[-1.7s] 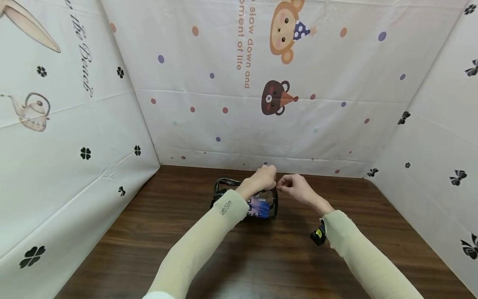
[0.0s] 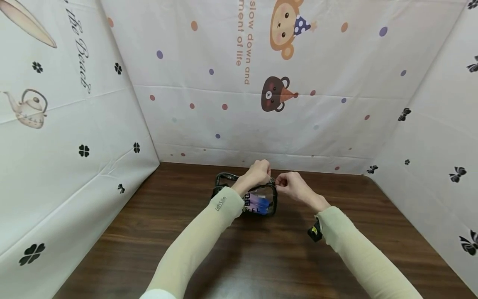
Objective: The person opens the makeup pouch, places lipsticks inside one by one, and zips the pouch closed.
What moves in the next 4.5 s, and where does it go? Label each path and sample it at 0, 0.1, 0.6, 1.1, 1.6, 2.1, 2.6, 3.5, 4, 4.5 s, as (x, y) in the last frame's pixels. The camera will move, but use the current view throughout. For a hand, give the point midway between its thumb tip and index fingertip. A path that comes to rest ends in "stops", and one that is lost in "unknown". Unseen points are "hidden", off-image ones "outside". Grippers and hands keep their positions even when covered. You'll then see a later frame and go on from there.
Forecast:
left hand: (269, 178) (268, 178) (265, 180) (267, 181) (265, 182) (261, 181) (257, 182) (251, 182) (248, 181) (245, 180)

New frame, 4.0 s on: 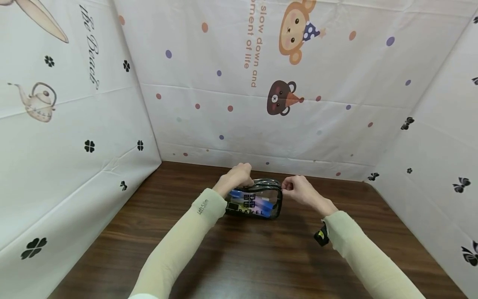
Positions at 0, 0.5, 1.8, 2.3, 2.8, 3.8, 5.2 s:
left hand: (252, 183) (249, 182) (235, 179) (232, 179) (230, 179) (222, 180) (225, 181)
right hand: (285, 192) (286, 192) (288, 192) (289, 192) (290, 192) (289, 186) (234, 183)

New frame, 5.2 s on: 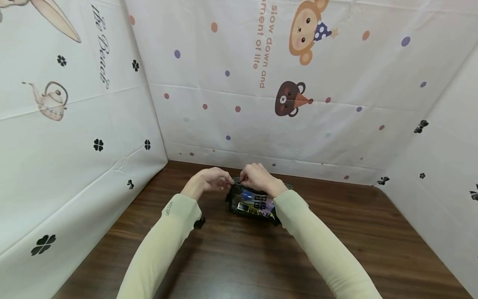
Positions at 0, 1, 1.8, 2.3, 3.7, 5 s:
clear makeup pouch with black trim: (255, 203) (256, 202) (257, 207) (259, 208) (261, 206) (268, 205)
left hand: (232, 182) (234, 181) (230, 187) (231, 191) (228, 200) (247, 197)
right hand: (241, 184) (244, 185) (246, 186) (247, 186) (246, 188) (291, 176)

